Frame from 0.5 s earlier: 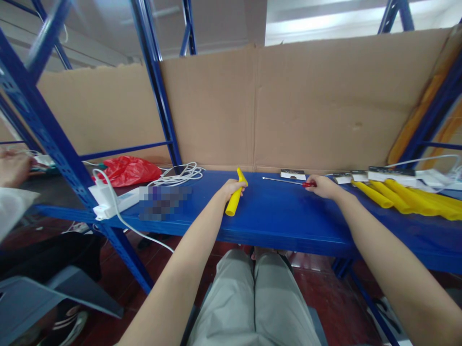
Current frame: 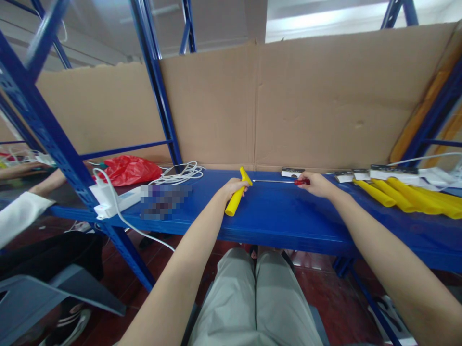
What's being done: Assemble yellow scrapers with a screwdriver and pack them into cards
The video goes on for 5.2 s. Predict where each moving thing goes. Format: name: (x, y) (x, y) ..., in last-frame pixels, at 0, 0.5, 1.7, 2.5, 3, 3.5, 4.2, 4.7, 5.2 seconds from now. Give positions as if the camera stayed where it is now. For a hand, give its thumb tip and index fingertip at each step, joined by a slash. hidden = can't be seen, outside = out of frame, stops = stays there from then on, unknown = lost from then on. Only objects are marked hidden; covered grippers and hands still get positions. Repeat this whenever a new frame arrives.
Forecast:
right hand: (299, 185)/(297, 183) (298, 185)/(296, 184) (294, 191)/(294, 193) (294, 187)/(293, 188) (294, 186)/(294, 186) (295, 189)/(294, 188) stops

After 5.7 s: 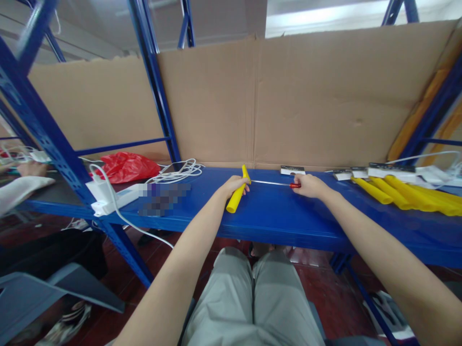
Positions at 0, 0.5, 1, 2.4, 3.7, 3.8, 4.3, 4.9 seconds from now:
yellow plastic scraper: (240, 191) (239, 192) (240, 192) (240, 191) (256, 189) (260, 189) (273, 189) (267, 186)
left hand: (249, 184)/(251, 184) (249, 183)/(251, 184) (249, 183)/(251, 184) (249, 183)/(252, 184) (269, 179)/(271, 181) (273, 180)/(277, 181) (286, 180)/(290, 179) (278, 176)/(281, 176)
right hand: (295, 187)/(294, 186) (296, 187)/(295, 186) (296, 188)/(295, 186) (297, 187)/(297, 189) (284, 181)/(283, 180) (284, 180)/(282, 179) (291, 178)/(288, 179) (295, 174)/(293, 177)

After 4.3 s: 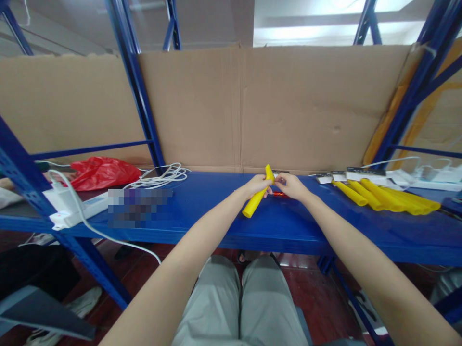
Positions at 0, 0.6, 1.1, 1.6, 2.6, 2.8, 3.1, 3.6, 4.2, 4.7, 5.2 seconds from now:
yellow plastic scraper: (259, 194) (254, 190) (231, 194) (234, 197) stops
red-handled screwdriver: (274, 194) (274, 194) (274, 194) (274, 194) (274, 194) (274, 194) (271, 194) (276, 182) (271, 180) stops
left hand: (271, 185)/(276, 184) (264, 181)/(267, 180) (237, 181)/(241, 179) (238, 183)/(239, 178) (237, 181)/(233, 178) (235, 182)/(230, 178) (233, 182)/(229, 179) (237, 183)/(232, 180) stops
right hand: (276, 183)/(274, 184) (281, 179)/(278, 181) (300, 188)/(298, 192) (295, 184)/(292, 188) (288, 177)/(286, 179) (279, 181)/(280, 186) (276, 196)/(280, 196) (285, 186)/(286, 184) (279, 185)/(282, 182) stops

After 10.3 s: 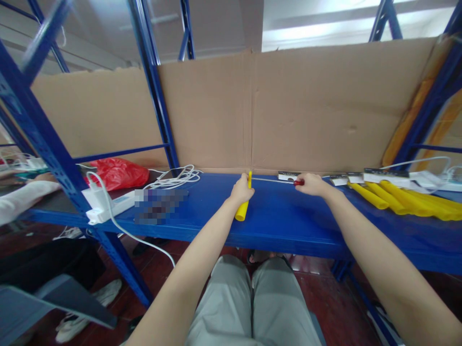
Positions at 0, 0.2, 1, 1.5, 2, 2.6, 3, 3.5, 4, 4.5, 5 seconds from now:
yellow plastic scraper: (245, 199) (246, 199) (246, 199) (246, 199) (247, 199) (247, 200) (246, 199) (246, 199) (250, 201) (254, 201) (254, 201)
red-handled screwdriver: (287, 182) (287, 183) (287, 182) (287, 183) (287, 182) (288, 182) (289, 181) (286, 194) (280, 195) stops
left hand: (251, 190)/(250, 181) (252, 190)/(250, 181) (251, 190)/(250, 180) (252, 190)/(251, 181) (252, 190)/(251, 180) (252, 190)/(251, 180) (252, 190)/(251, 181) (252, 190)/(252, 180) (256, 193)/(258, 182) (261, 194)/(265, 185) (262, 195)/(265, 185)
right hand: (297, 186)/(297, 186) (297, 187)/(296, 185) (297, 188)/(297, 188) (297, 187)/(297, 187) (298, 186)/(298, 186) (299, 187)/(298, 185) (300, 188)/(299, 187) (297, 197)/(295, 195) (278, 193)/(274, 189) (269, 186)/(266, 187) (269, 186)/(270, 189)

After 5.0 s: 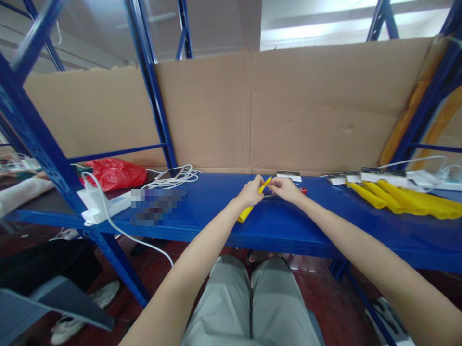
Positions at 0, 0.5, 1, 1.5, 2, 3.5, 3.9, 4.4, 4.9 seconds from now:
right hand: (267, 186)/(269, 189) (267, 186)/(269, 190) (268, 183)/(266, 186) (267, 183)/(268, 186) (267, 185)/(271, 187) (304, 185)/(301, 188) (301, 187)/(299, 189) (300, 186)/(298, 186) (293, 180)/(289, 181)

